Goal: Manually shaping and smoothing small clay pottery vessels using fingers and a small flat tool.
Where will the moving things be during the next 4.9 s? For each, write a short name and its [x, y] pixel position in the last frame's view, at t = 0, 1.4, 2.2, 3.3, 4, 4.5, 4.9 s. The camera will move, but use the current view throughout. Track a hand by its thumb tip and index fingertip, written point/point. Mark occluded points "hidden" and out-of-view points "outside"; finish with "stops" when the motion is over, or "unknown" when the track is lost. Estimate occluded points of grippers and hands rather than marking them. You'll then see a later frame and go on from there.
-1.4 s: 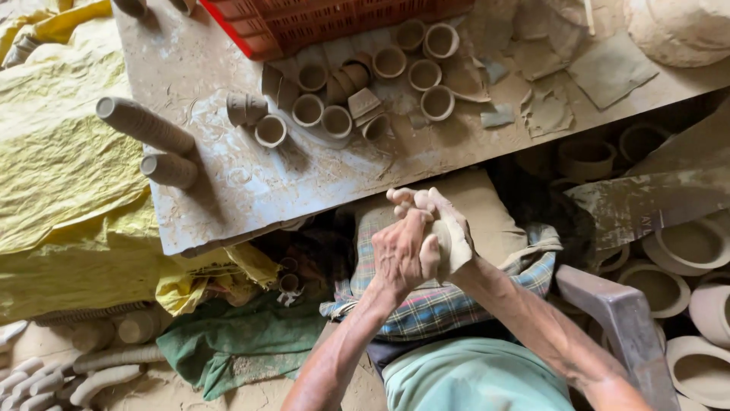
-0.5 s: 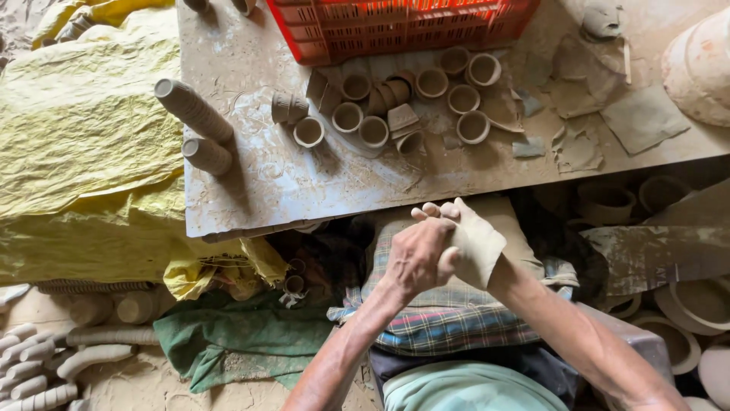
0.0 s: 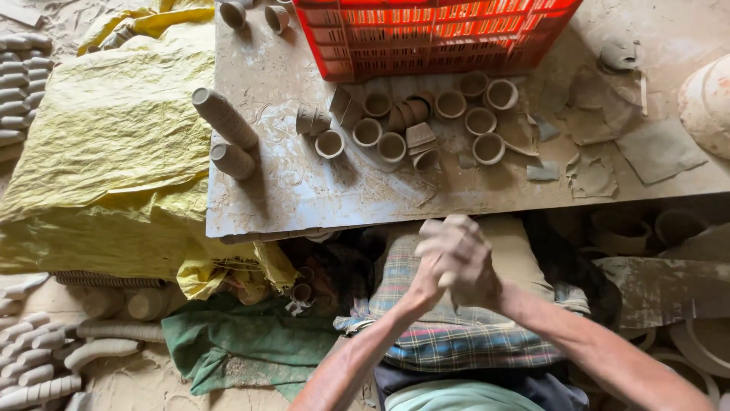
large dusty sandpaper sheet: [454, 285] hidden [489, 274] [484, 273] [481, 269] [464, 283] [488, 281]
left hand: [454, 258]/[462, 255] [463, 272]/[478, 269] [471, 272]/[469, 257] [474, 276]/[477, 262] [461, 259]/[466, 247] [469, 260]/[476, 253] [467, 266]/[472, 261]
right hand: [459, 254]/[444, 250] [436, 296]/[433, 282] [474, 224]/[454, 243] [450, 258]/[441, 268] [476, 218]/[442, 232] [465, 255]/[454, 244] [465, 257]/[460, 244]

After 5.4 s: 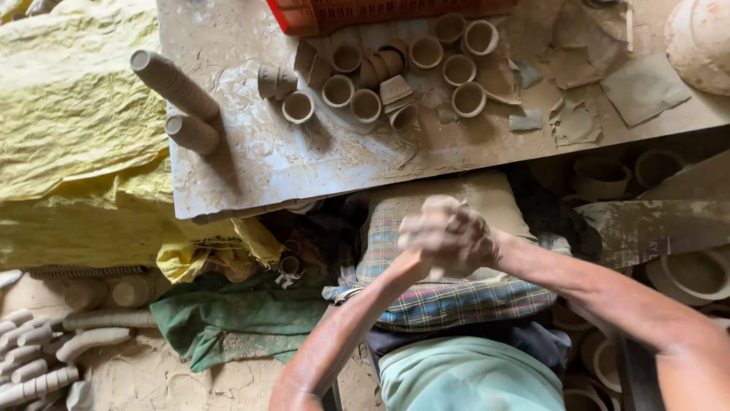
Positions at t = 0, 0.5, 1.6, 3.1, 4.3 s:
large dusty sandpaper sheet: [476, 245] [471, 240] [448, 259] [470, 205] [488, 214]
left hand: [446, 212]/[455, 208] [461, 243]/[462, 236] [444, 213]/[454, 210] [434, 196]/[434, 186] [469, 220]/[457, 192]
right hand: [479, 193]/[449, 197] [482, 184]/[440, 183] [453, 202]/[445, 194] [476, 158]/[465, 175] [497, 169]/[472, 167]

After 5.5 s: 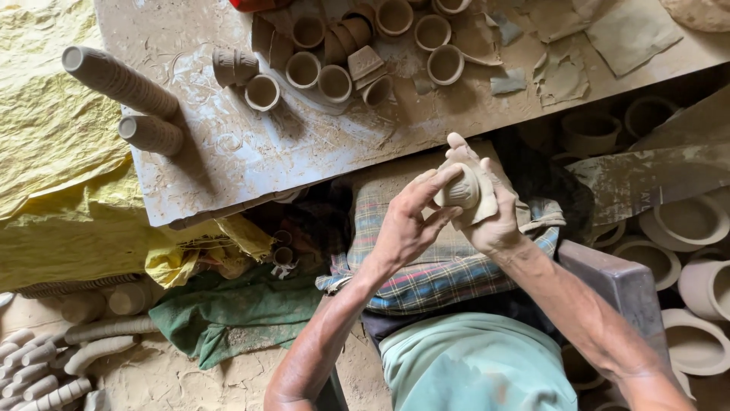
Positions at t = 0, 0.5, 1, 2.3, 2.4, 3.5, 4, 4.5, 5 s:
small clay cup: [457, 187] [448, 190] [470, 198] [469, 197] [476, 197] [473, 201] [461, 185] [416, 160] [410, 175]
large dusty sandpaper sheet: [481, 192] [468, 197] [482, 166] [491, 178] [495, 174] [495, 192] [467, 162] [470, 169] [479, 167]
left hand: [462, 215]/[459, 169] [457, 204]/[439, 172] [467, 226]/[472, 180] [471, 223]/[448, 175] [464, 221]/[469, 184] [470, 207]/[466, 188] [438, 219]/[471, 200] [429, 188]/[425, 157] [387, 155]/[423, 171]
right hand: [496, 161]/[457, 142] [470, 179]/[443, 155] [488, 177]/[472, 145] [490, 202]/[463, 167] [501, 184]/[480, 151] [494, 211]/[474, 175] [484, 153]/[448, 143] [492, 165]/[468, 155] [479, 183]/[476, 143]

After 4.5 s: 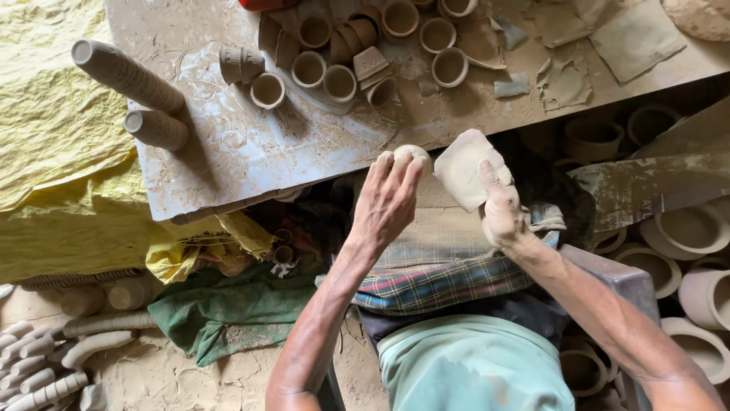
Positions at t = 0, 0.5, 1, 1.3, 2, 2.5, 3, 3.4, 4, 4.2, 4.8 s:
small clay cup: [413, 160] [407, 175] [426, 164] [445, 189] [388, 153] [379, 151] [385, 153] [386, 154] [390, 174] [392, 176] [393, 184]
large dusty sandpaper sheet: [468, 169] [476, 165] [456, 150] [449, 161] [456, 173] [442, 131] [460, 109] stops
small blue-grey sandpaper piece: [511, 86] [511, 86] [511, 86] [511, 86] [511, 86] [511, 86] [511, 86] [513, 75] [412, 154] [393, 171] hidden
left hand: [426, 187]/[422, 157] [384, 154]/[420, 171] [426, 170]/[428, 150] [444, 193]/[434, 160] [364, 141]/[393, 144] [351, 141]/[382, 146] [357, 142]/[390, 152] [359, 143]/[391, 154] [370, 153]/[399, 163] [370, 154]/[399, 166] [377, 157]/[405, 172]
right hand: [489, 165]/[466, 154] [475, 182]/[472, 142] [436, 208]/[441, 159] [465, 160]/[439, 144] [473, 159]/[465, 151] [451, 117]/[453, 113] [494, 88]/[508, 63] [508, 89]/[520, 69] [436, 151]/[419, 149] [420, 188]/[396, 174] [414, 202]/[390, 194]

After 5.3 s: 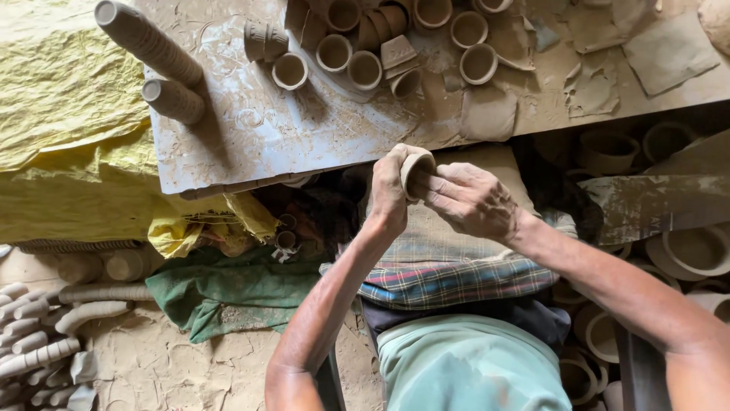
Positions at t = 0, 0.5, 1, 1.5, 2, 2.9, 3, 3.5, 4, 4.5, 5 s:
small clay cup: [417, 175] [417, 173] [434, 180] [437, 180] [447, 181] [436, 177] [452, 189] [407, 193] [363, 196] [363, 220] [386, 212]
small blue-grey sandpaper piece: hidden hidden hidden hidden hidden hidden hidden [473, 158] [490, 181] [433, 208] [411, 205]
left hand: [397, 149]/[424, 159] [396, 152]/[414, 149] [420, 157]/[430, 153] [431, 162]/[438, 155] [441, 170]/[445, 164] [432, 154]/[439, 160] [438, 167]/[443, 162] [446, 129]/[417, 128] [344, 164]/[378, 179] [348, 181]/[376, 203] [370, 179]/[394, 204]
right hand: [430, 198]/[416, 185] [431, 201]/[412, 204] [439, 195]/[423, 208] [439, 202]/[423, 202] [453, 195]/[436, 199] [447, 199]/[435, 201] [458, 192]/[451, 209] [474, 156]/[458, 154] [508, 187]/[481, 181] [453, 222]/[434, 212] [404, 240]/[381, 225]

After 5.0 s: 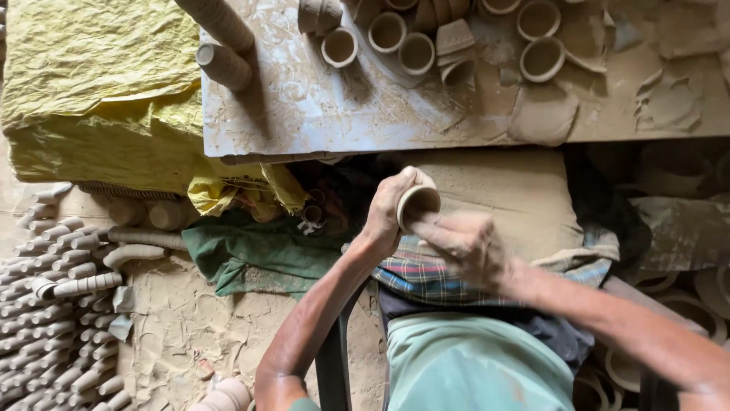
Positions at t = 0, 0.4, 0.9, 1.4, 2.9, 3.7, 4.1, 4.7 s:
small clay cup: [419, 205] [417, 204] [424, 204] [436, 185] [401, 209] [435, 224] [432, 210] [434, 199]
small blue-grey sandpaper piece: [447, 203] [427, 196] hidden hidden [498, 209] [445, 217] hidden hidden
left hand: [407, 170]/[428, 198] [407, 162]/[430, 189] [411, 169]/[425, 183] [424, 163]/[431, 168] [393, 171]/[420, 197] [431, 191]/[451, 210] [427, 186]/[443, 211] [423, 164]/[448, 188]
right hand: [433, 237]/[411, 219] [433, 228]/[424, 209] [426, 235]/[416, 226] [442, 207]/[430, 221] [512, 228]/[498, 204] [477, 230]/[448, 220] [469, 249]/[438, 237] [458, 221]/[442, 200]

